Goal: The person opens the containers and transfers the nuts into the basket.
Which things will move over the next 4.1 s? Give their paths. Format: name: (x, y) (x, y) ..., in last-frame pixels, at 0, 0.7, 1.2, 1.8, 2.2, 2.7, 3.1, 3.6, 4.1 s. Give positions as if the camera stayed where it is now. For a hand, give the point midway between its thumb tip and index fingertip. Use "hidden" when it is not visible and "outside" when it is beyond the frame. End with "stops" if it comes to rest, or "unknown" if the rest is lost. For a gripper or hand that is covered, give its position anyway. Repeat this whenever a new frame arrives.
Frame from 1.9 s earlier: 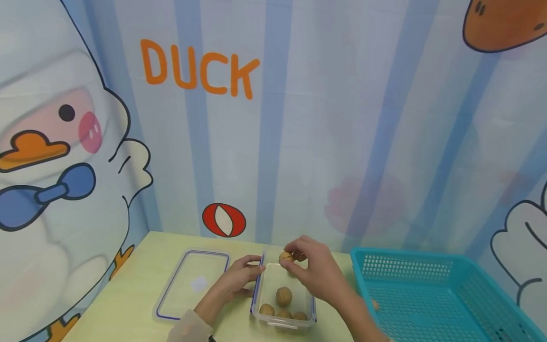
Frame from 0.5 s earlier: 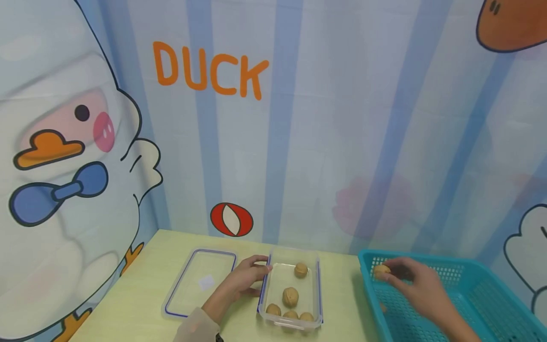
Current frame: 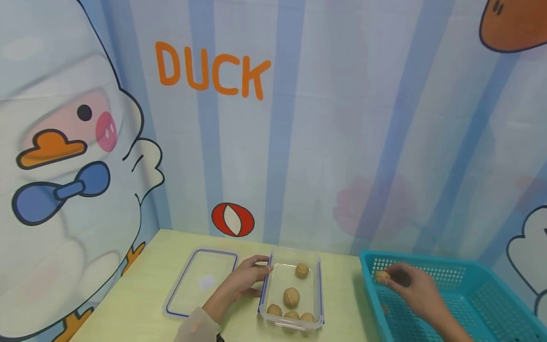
walnut: (382, 277) (404, 290) stops
right hand: (370, 268) (371, 269) (346, 257) (291, 257) (293, 252) (293, 258) (294, 262) (293, 260) (287, 257)

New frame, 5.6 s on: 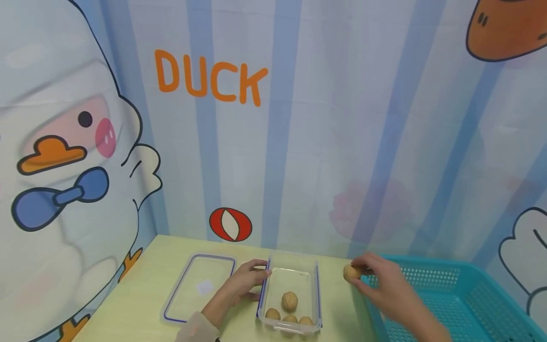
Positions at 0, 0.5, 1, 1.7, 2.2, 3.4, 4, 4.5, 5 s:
walnut: (351, 273) (379, 276) (382, 281) (379, 283) (379, 285) (377, 289) stops
right hand: (342, 266) (367, 267) (368, 271) (368, 272) (368, 275) (367, 275) (346, 263) (300, 268) (288, 274)

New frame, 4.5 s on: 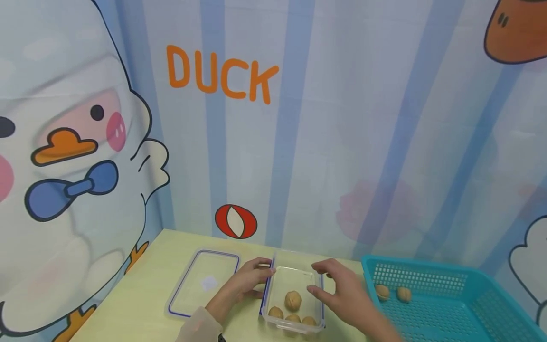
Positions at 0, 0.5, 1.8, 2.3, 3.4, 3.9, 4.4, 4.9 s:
walnut: (293, 300) (293, 300) (293, 301) (293, 301) (300, 278) (338, 274) (382, 275) (385, 291)
right hand: (305, 268) (292, 273) (288, 290) (289, 291) (295, 272) (330, 268) (372, 265) (375, 279)

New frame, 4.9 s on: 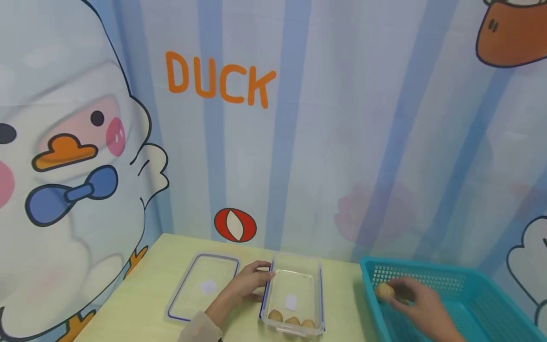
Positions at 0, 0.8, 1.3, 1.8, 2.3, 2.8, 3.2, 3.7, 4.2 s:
walnut: (385, 293) (383, 300) (382, 305) stops
right hand: (374, 282) (370, 290) (373, 280) (321, 275) (278, 281) (270, 296) (269, 298) (269, 303) (272, 301)

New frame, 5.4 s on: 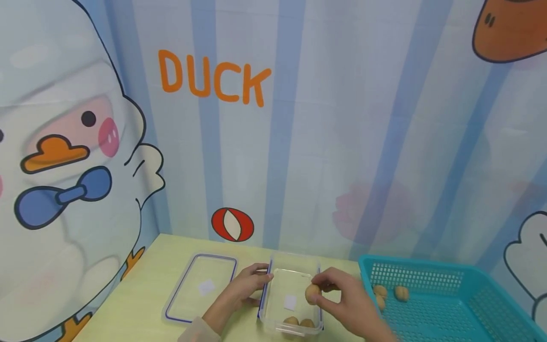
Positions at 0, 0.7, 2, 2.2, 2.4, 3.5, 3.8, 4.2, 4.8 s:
walnut: (313, 294) (374, 286) (399, 294) (391, 304) stops
right hand: (306, 280) (362, 270) (385, 276) (386, 270) (379, 268) (280, 293) (282, 302) (283, 305) (285, 309)

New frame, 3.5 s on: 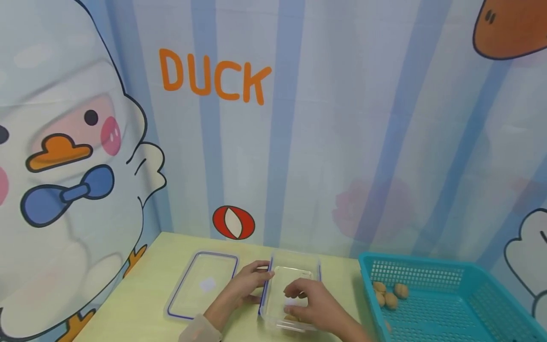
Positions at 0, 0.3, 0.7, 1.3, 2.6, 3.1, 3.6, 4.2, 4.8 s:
walnut: hidden hidden hidden (291, 317) (291, 306) (315, 295) (370, 279) (390, 291) (387, 300)
right hand: (281, 290) (283, 298) (284, 301) (286, 306) (287, 296) (310, 286) (359, 271) (378, 281) (375, 290)

